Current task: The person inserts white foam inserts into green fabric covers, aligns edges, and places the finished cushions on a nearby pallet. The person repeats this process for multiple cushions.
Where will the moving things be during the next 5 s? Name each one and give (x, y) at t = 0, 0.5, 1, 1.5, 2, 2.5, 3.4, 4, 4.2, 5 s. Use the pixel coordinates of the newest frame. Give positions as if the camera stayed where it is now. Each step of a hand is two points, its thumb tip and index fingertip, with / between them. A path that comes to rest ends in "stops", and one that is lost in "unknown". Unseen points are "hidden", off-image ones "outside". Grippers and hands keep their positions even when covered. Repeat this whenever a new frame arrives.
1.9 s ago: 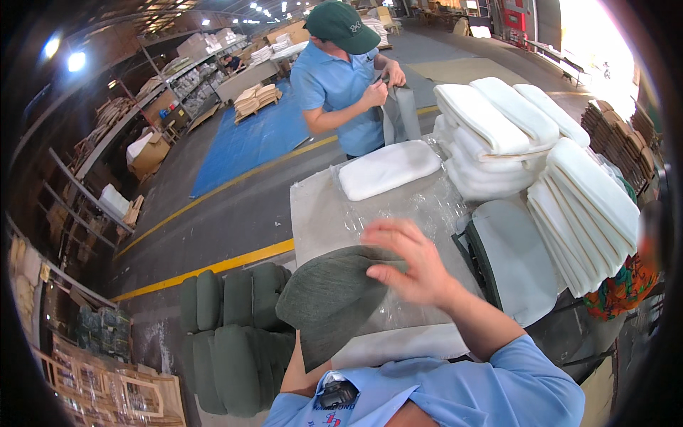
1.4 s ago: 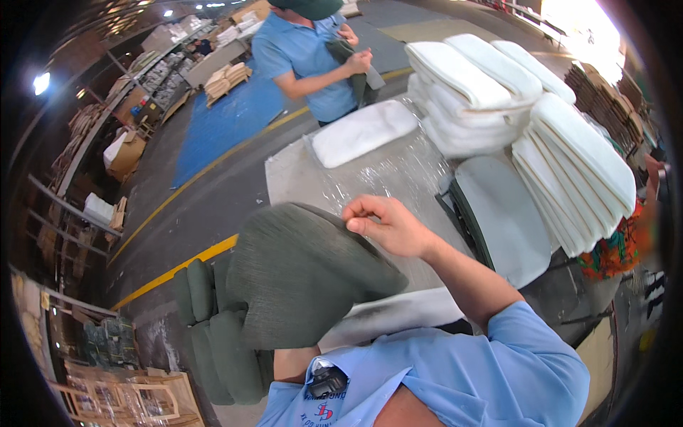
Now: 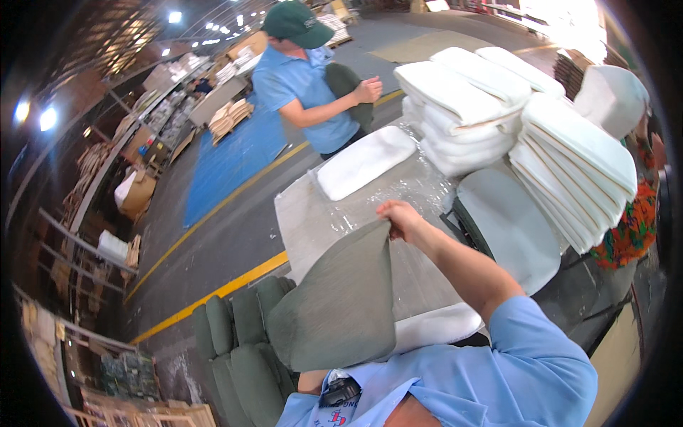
green fabric cover: (341, 304) (342, 305) (369, 288) (377, 278) (435, 222) (494, 230) (475, 255) (461, 227) (436, 248) (386, 278)
white foam insert: (422, 329) (422, 329) (422, 329) (422, 329) (406, 337) (400, 324) (401, 336) (398, 345) (396, 350) (396, 353)
left hand: (305, 324)/(312, 307) (328, 305)/(337, 286) (350, 301)/(361, 283) (327, 303)/(352, 282) (375, 370)/(379, 336) (373, 345)/(371, 325) (379, 352)/(377, 335) (379, 360)/(379, 339) (384, 350)/(379, 323) (342, 311)/(358, 279)
right hand: (378, 215)/(377, 209) (357, 238)/(341, 235) (373, 211)/(371, 214) (388, 201)/(387, 208) (479, 184)/(477, 184) (534, 192)/(532, 190) (505, 225)/(507, 221) (492, 182)/(493, 178) (454, 202)/(458, 196) (426, 219)/(426, 218)

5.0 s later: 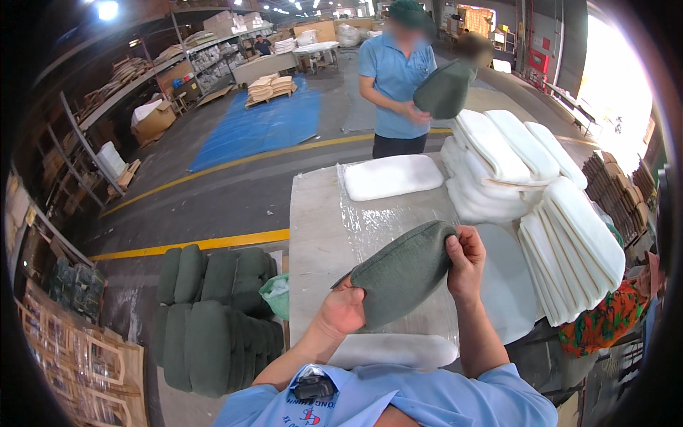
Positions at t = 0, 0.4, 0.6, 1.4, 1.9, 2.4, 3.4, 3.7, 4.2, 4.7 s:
green fabric cover: (402, 274) (405, 281) (420, 276) (404, 321) (398, 326) (379, 331) (358, 347) (363, 353) (355, 341) (338, 340)
white foam insert: (382, 351) (382, 351) (382, 351) (382, 351) (382, 351) (382, 351) (441, 344) (452, 342) (440, 338) (426, 350)
left hand: (355, 291)/(376, 268) (336, 263)/(371, 259) (337, 265)/(373, 260) (340, 319)/(349, 328) (345, 317)/(356, 321) (326, 341)/(336, 340) (309, 363)/(307, 347) (305, 356)/(306, 347) (310, 346)/(314, 338) (303, 335)/(308, 328)
right hand: (450, 237)/(449, 237) (440, 284)/(435, 266) (470, 287)/(471, 274) (352, 290)/(353, 306) (351, 327)/(355, 326) (323, 324)/(330, 326) (314, 321)/(313, 315) (442, 317)/(433, 306) (436, 351)/(440, 341) (413, 363)/(416, 361)

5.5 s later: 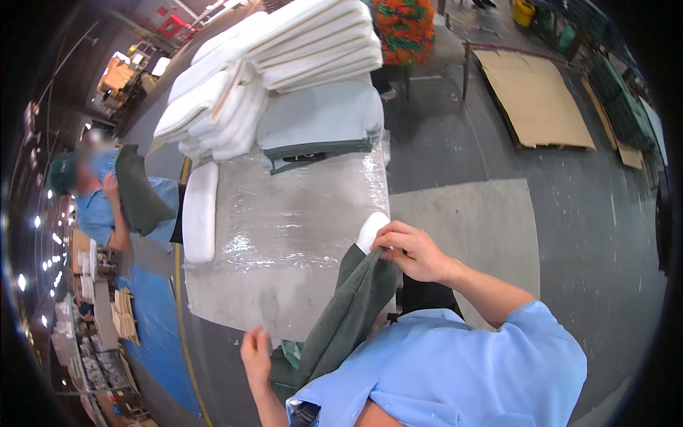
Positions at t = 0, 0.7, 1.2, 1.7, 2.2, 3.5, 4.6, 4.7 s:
green fabric cover: (344, 315) (378, 302) (362, 310) (360, 311) (342, 319) (336, 312) (352, 270) (352, 269)
left hand: (273, 337)/(268, 327) (372, 319)/(365, 312) (353, 282)/(358, 265) (347, 278)/(350, 273) (377, 276)/(372, 283) (380, 270)/(370, 267) (381, 220)/(380, 223) (381, 221)/(378, 226)
right hand: (384, 257)/(376, 247) (392, 252)/(369, 281) (383, 283)/(383, 288) (390, 269)/(376, 274) (374, 277)/(374, 263) (382, 278)/(385, 278) (385, 218)/(381, 226) (387, 217)/(381, 226)

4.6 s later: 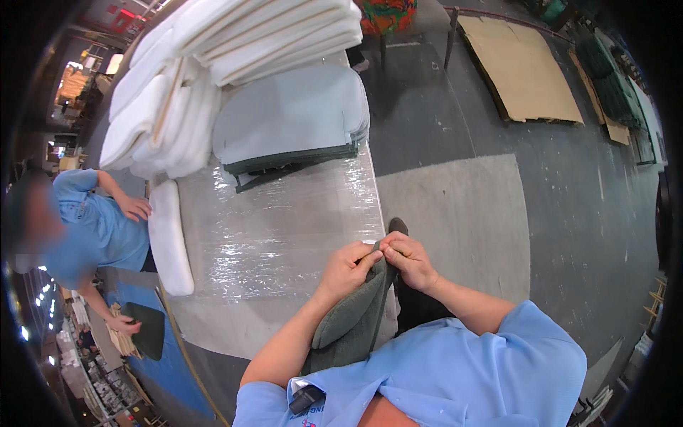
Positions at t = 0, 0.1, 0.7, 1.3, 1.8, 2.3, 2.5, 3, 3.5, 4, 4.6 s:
green fabric cover: (352, 315) (352, 313) (363, 314) (367, 319) (360, 323) (335, 356) (311, 330) (314, 293) (377, 331) (373, 337) (388, 333)
white foam insert: hidden hidden hidden (357, 266) (355, 278) (287, 360) (264, 385) (209, 280) (375, 287) (364, 304) (360, 313)
left hand: (380, 255)/(378, 255) (379, 253)/(375, 255) (384, 247)/(381, 251) (355, 277)/(354, 278) (337, 316)/(335, 319) (286, 355)/(292, 353) (312, 362)/(316, 357) (272, 285)/(277, 271) (353, 311)/(351, 308) (373, 301)/(368, 295) (372, 310)/(366, 309)
right hand: (384, 250)/(379, 256) (386, 248)/(378, 256) (387, 251)/(383, 262) (394, 254)/(384, 253) (419, 257)/(401, 229) (358, 340)/(323, 344) (338, 317)/(313, 301) (342, 345)/(332, 304) (424, 323)/(420, 318) (387, 287)/(387, 283) (380, 289)/(380, 289)

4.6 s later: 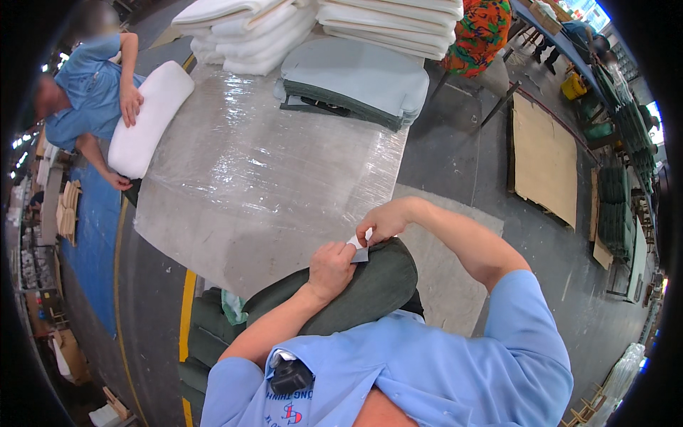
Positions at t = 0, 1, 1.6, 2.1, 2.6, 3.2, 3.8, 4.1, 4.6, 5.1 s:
green fabric cover: (357, 290) (351, 286) (337, 291) (349, 287) (365, 281) (359, 283) (376, 261) (375, 265) stops
white foam insert: (359, 240) (372, 228) (373, 229) (379, 226) (388, 225) (392, 233) (395, 202) (395, 206) stops
left hand: (353, 261)/(350, 255) (357, 245)/(345, 248) (361, 236)/(358, 247) (367, 230)/(365, 231) (382, 223)/(382, 223) (382, 223)/(380, 225) (361, 226)/(354, 231) (361, 221)/(354, 225) (367, 215)/(359, 219) (370, 211)/(360, 218)
right hand: (370, 243)/(367, 246) (387, 237)/(380, 236) (384, 251)/(382, 251) (391, 241)/(376, 241) (401, 235)/(378, 240) (395, 242)/(371, 248) (412, 211)/(389, 214) (403, 235)/(383, 238) (400, 245)/(383, 246) (394, 249)/(380, 250)

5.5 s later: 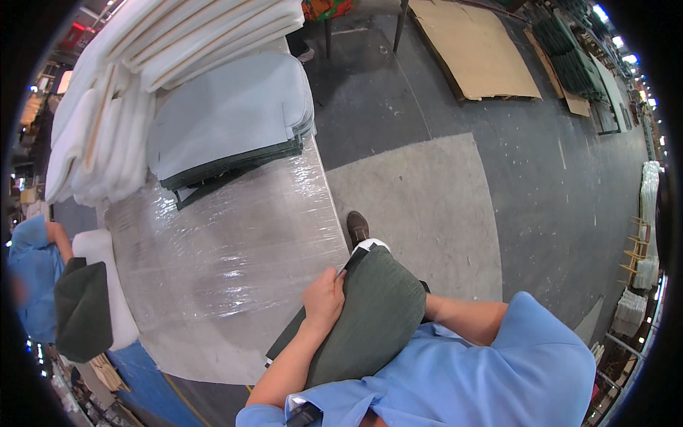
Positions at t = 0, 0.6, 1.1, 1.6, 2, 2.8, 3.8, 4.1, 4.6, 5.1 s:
green fabric cover: (365, 317) (364, 324) (362, 323) (368, 318) (370, 313) (370, 313) (378, 310) (373, 314) (377, 313) (371, 314)
left hand: (342, 274)/(334, 282) (345, 275)/(336, 283) (359, 260)/(348, 264) (369, 252)/(360, 256) (359, 243)/(352, 248) (359, 246)/(353, 249) (357, 244)/(352, 252) (352, 249)/(347, 257) (353, 256)/(348, 263) (348, 263)/(342, 266)
right hand: (383, 264)/(378, 267) (376, 247)/(375, 248) (373, 244)/(374, 248) (375, 241)/(378, 244) (366, 238)/(369, 242) (375, 241)/(372, 240) (361, 245)/(368, 249) (358, 248)/(362, 253) (357, 257)/(362, 259) (353, 255)/(355, 264)

